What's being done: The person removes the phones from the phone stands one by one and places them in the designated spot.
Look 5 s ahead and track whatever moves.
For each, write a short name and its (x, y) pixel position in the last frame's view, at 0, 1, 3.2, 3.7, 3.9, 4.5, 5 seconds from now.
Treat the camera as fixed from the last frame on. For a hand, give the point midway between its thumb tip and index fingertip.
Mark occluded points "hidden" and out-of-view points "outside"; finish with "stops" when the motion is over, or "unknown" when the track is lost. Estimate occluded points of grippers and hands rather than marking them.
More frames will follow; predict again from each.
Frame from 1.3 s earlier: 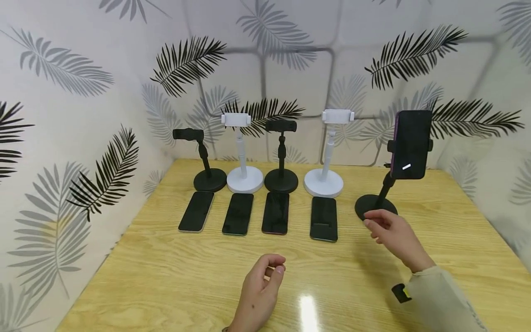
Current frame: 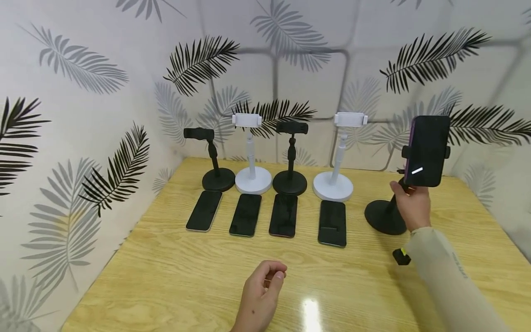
purple-edged smartphone: (427, 151) (427, 150) hidden (336, 216) (336, 216) (331, 223) (330, 219)
black phone stand with round base: (396, 196) (395, 195) hidden (323, 271) (325, 272) (323, 277) (320, 276)
left hand: (285, 260) (295, 267) (299, 224) (309, 205) (315, 204) (310, 206) (308, 206)

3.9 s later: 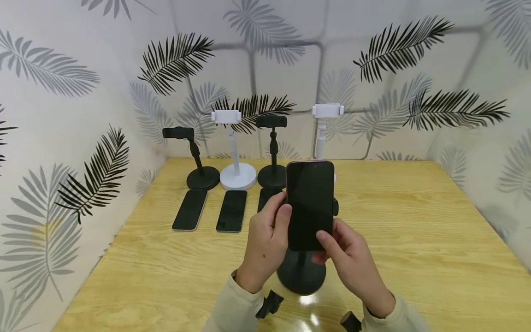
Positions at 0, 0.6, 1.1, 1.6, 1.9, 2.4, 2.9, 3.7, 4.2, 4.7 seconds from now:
purple-edged smartphone: (310, 206) (306, 212) (304, 209) (305, 207) (304, 206) (305, 208) (306, 210) (307, 215) stops
black phone stand with round base: (302, 259) (300, 265) (299, 264) (298, 261) (298, 261) (295, 265) (295, 266) (295, 270) stops
right hand: (314, 225) (309, 232) (309, 228) (310, 226) (310, 224) (300, 222) (298, 220) (302, 220) (301, 223) (301, 225)

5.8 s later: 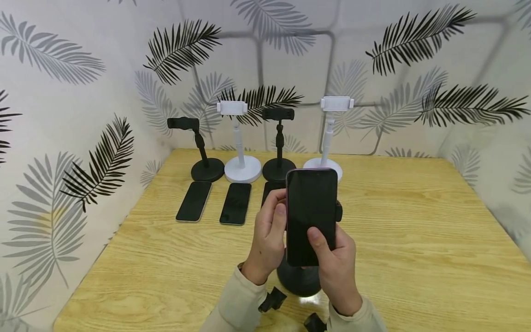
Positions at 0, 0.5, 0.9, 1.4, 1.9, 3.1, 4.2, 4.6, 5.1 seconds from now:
purple-edged smartphone: (312, 217) (316, 227) (398, 211) (385, 194) (366, 185) (368, 179) (398, 147) (400, 178) (314, 227)
black phone stand with round base: (300, 272) (301, 283) (306, 247) stops
left hand: (290, 195) (298, 204) (312, 212) (315, 221) (314, 222) (312, 222) (294, 217) (283, 213) (312, 230)
right hand: (306, 223) (312, 230) (378, 221) (374, 197) (359, 190) (364, 190) (395, 169) (399, 209) (329, 249)

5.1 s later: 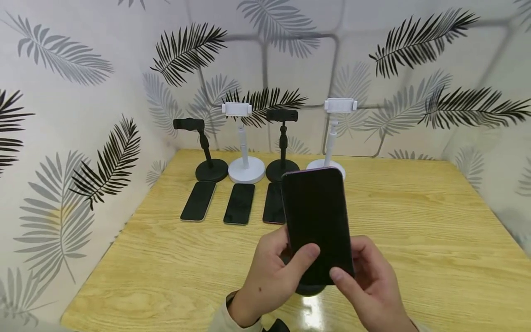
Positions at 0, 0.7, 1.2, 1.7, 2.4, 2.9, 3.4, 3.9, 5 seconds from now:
purple-edged smartphone: (318, 226) (295, 220) (293, 222) (286, 221) (284, 225) (290, 232) (285, 235) (285, 235) (291, 232)
black phone stand with round base: (309, 290) (306, 280) (307, 279) (358, 203) (383, 169) (383, 157) stops
left hand: (316, 229) (295, 223) (293, 224) (286, 222) (284, 224) (291, 227) (285, 231) (285, 230) (291, 227)
right hand: (333, 248) (307, 233) (302, 235) (344, 197) (371, 164) (377, 156) (377, 155) (378, 155) (387, 162)

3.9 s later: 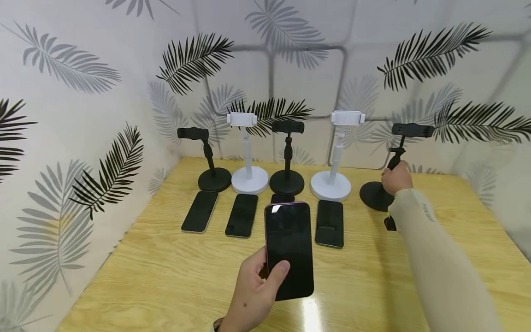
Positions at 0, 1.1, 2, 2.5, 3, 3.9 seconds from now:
purple-edged smartphone: (290, 251) (296, 248) (304, 251) (312, 258) (339, 257) (393, 240)
left hand: (290, 246) (296, 243) (304, 248) (311, 255) (307, 256) (300, 258)
right hand: (385, 167) (395, 175) (319, 255) (316, 265) (342, 266) (393, 241)

